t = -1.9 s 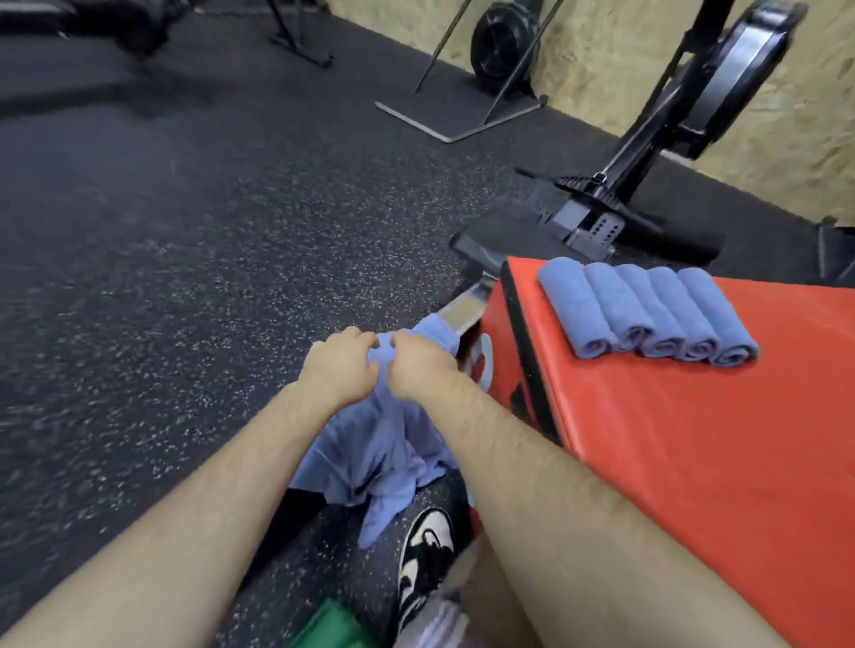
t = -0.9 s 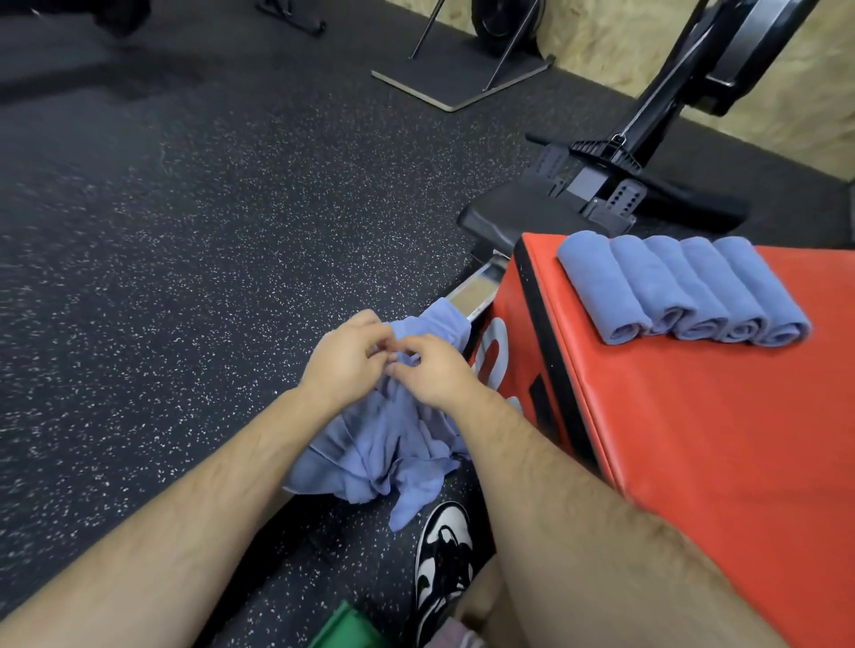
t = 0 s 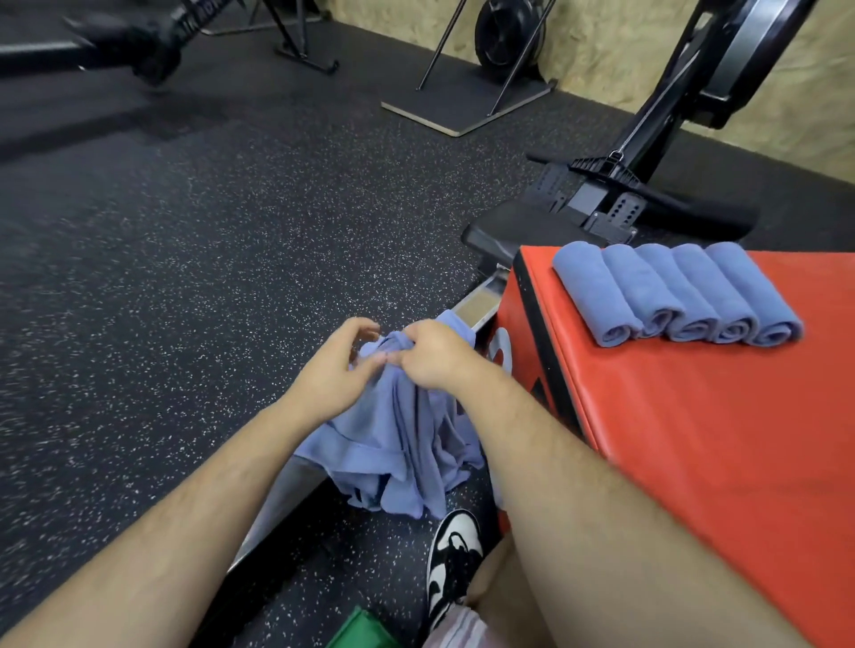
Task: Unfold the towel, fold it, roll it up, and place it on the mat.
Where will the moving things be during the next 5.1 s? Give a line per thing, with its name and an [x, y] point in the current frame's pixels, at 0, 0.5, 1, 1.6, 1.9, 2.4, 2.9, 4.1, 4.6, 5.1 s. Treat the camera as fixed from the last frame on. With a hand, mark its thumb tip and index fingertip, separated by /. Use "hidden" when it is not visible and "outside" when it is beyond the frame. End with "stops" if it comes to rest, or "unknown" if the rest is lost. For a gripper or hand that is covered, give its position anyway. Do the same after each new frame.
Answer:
blue microfiber towel: [401, 421] [590, 286] outside outside outside outside outside outside outside outside
left hand: [382, 358]/[382, 341] [635, 109]/[663, 108] outside outside outside outside outside outside [795, 512]/[811, 519] [825, 567]/[819, 555]
right hand: [390, 353]/[404, 360] [666, 141]/[707, 176] outside outside outside outside unknown

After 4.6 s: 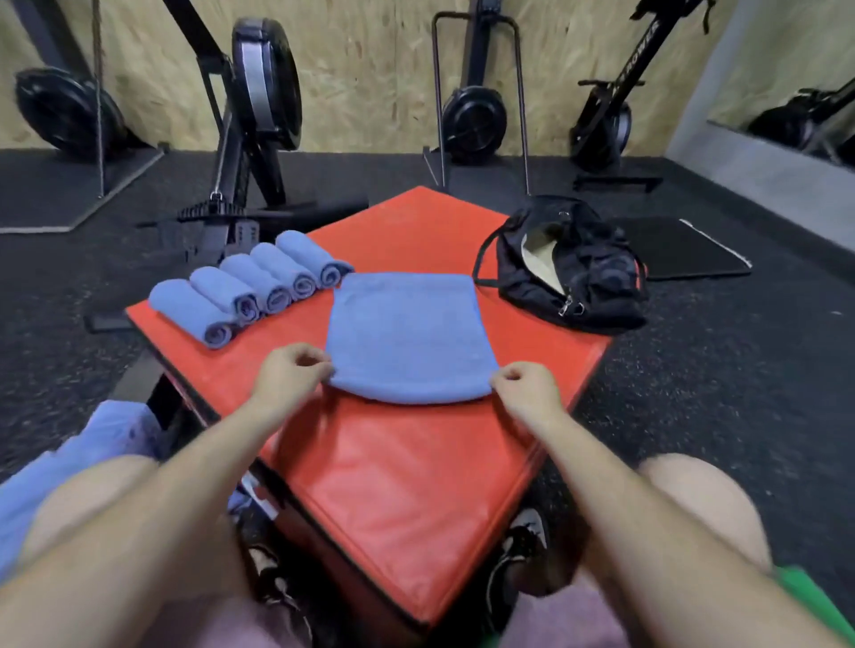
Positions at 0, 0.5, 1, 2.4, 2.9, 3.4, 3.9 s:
blue microfiber towel: [409, 337] [409, 346] [403, 390] [409, 426] [409, 403] [408, 401] [408, 376]
left hand: [330, 372]/[331, 371] [375, 387]/[373, 384] [382, 386]/[377, 382] [349, 342]/[342, 338] [343, 308]/[333, 313] [341, 314]/[336, 315] [336, 290]/[321, 294]
right hand: [498, 385]/[496, 396] [457, 384]/[459, 382] [434, 388]/[436, 384] [467, 342]/[474, 338] [472, 312]/[481, 318] [471, 310]/[476, 312] [481, 295]/[484, 292]

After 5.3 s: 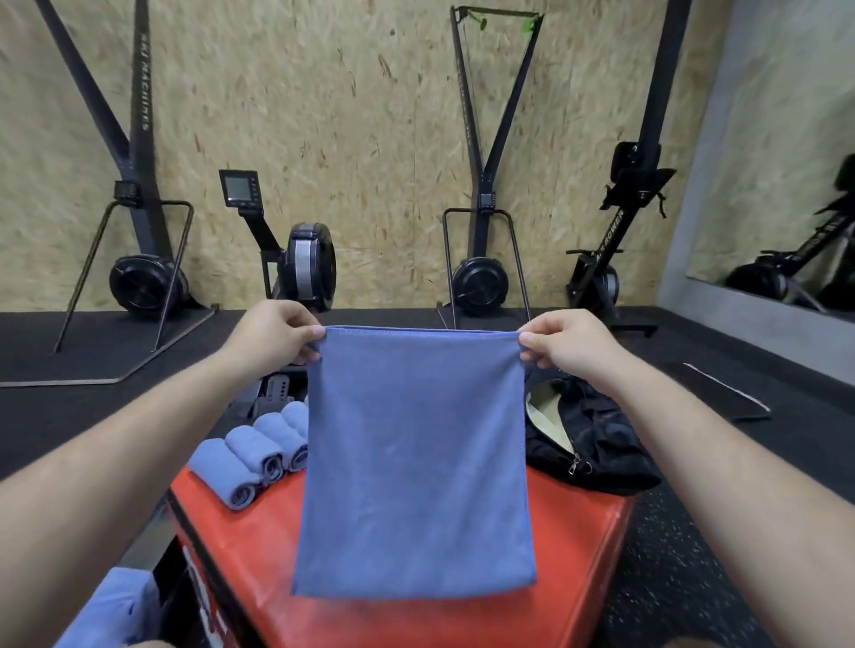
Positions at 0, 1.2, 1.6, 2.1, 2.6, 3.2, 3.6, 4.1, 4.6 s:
blue microfiber towel: [417, 461] [429, 539] [428, 511] [430, 513] [425, 510] [416, 528] [416, 526] [417, 530] [416, 522]
left hand: [320, 329]/[317, 338] [342, 509]/[336, 516] [360, 461]/[354, 467] [362, 472]/[364, 473] [420, 482]/[424, 479] [395, 544]/[388, 529] [415, 628]/[408, 610] [390, 621]/[385, 600] [377, 587]/[382, 579]
right hand: [528, 340]/[523, 344] [532, 519]/[530, 523] [505, 468]/[505, 474] [498, 476]/[498, 472] [435, 518]/[428, 513] [445, 540]/[442, 531] [468, 608]/[463, 595] [468, 621]/[457, 607] [469, 584]/[457, 581]

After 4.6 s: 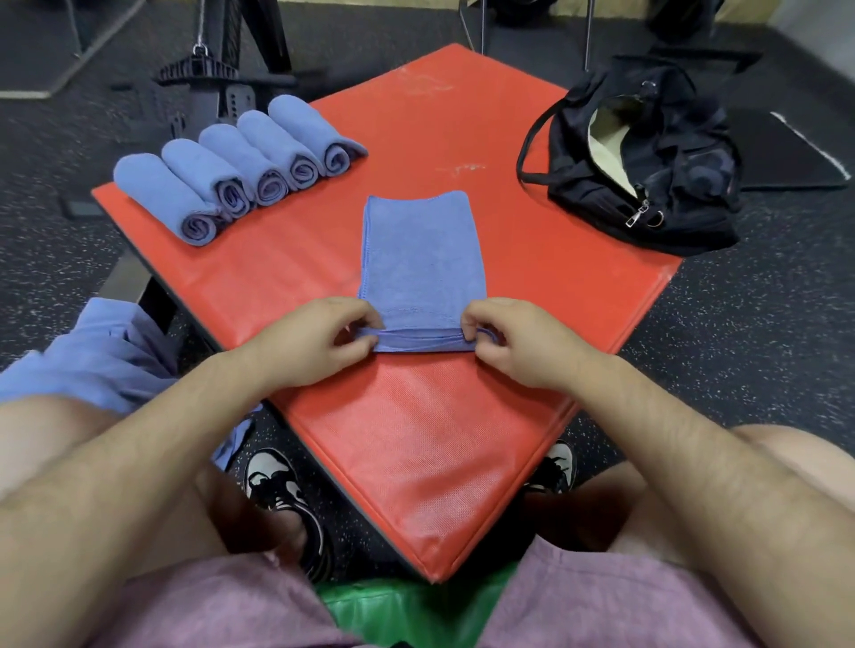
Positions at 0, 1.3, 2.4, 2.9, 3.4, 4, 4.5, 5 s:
blue microfiber towel: [422, 274] [423, 273] [429, 293] [429, 286] [430, 302] [423, 306] [399, 208] [391, 209]
left hand: [373, 340]/[379, 331] [370, 321]/[376, 307] [382, 296]/[366, 311] [395, 307]/[389, 282] [412, 309]/[404, 285] [419, 282]/[398, 248] [406, 196]/[405, 143] [369, 167]/[360, 146]
right hand: [483, 342]/[470, 339] [479, 340]/[476, 327] [481, 311]/[474, 298] [470, 321]/[467, 297] [468, 306]/[460, 297] [442, 336]/[439, 287] [390, 240]/[417, 195] [424, 231]/[437, 203]

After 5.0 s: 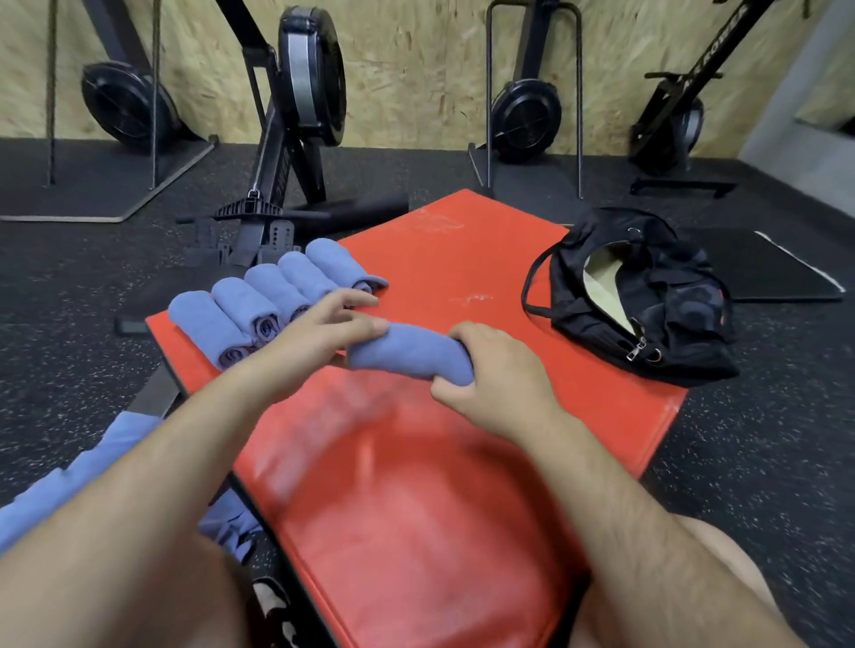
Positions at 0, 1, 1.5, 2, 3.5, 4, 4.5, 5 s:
blue microfiber towel: [409, 353] [371, 243] [357, 254] stops
blue microfiber towel: hidden hidden hidden hidden [76, 560] [22, 522] [291, 201] [483, 406]
left hand: [391, 325]/[384, 304] [359, 276]/[356, 260] [356, 281]/[351, 276] [346, 281]/[343, 280] [38, 534]/[47, 536] outside [249, 75]/[228, 81] [442, 418]/[428, 431]
right hand: [438, 378]/[450, 351] [373, 257]/[378, 242] [362, 260]/[360, 251] [369, 249]/[376, 244] [91, 514]/[91, 482] outside outside [496, 464]/[542, 488]

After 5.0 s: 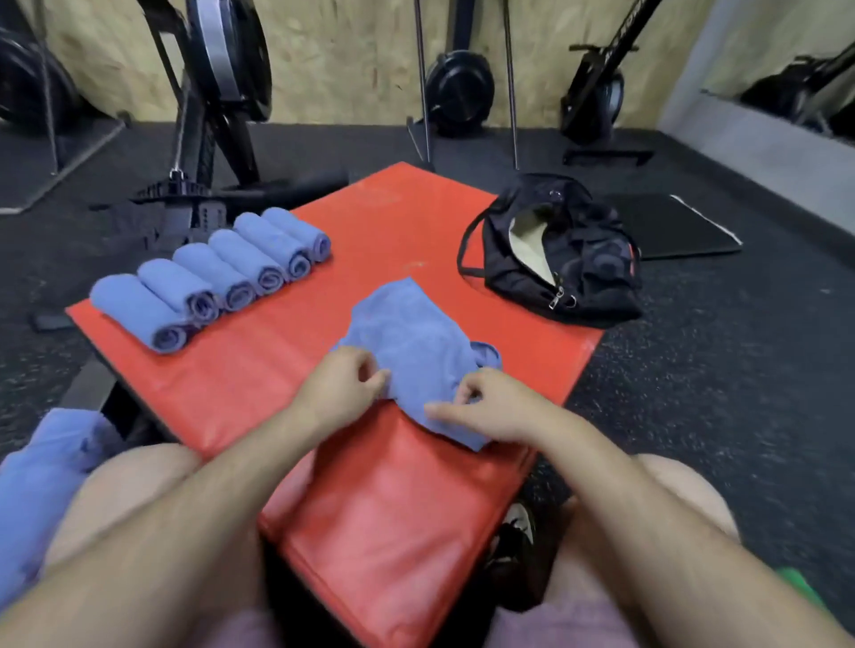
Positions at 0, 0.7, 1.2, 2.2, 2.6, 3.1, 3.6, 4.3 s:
blue microfiber towel: [419, 358] [427, 359] [431, 379] [427, 359] [429, 357] [399, 302] [341, 187] [365, 268]
left hand: [385, 375]/[372, 387] [360, 306]/[358, 321] [380, 328]/[393, 334] [409, 330]/[407, 355] [410, 282]/[397, 300] [294, 207]/[290, 218] outside [207, 74]/[210, 68]
right hand: [433, 405]/[474, 421] [489, 308]/[482, 322] [494, 348]/[489, 347] [440, 322]/[435, 323] [438, 314]/[438, 318] [495, 242]/[483, 262] [536, 45]/[537, 44] [532, 117]/[514, 117]

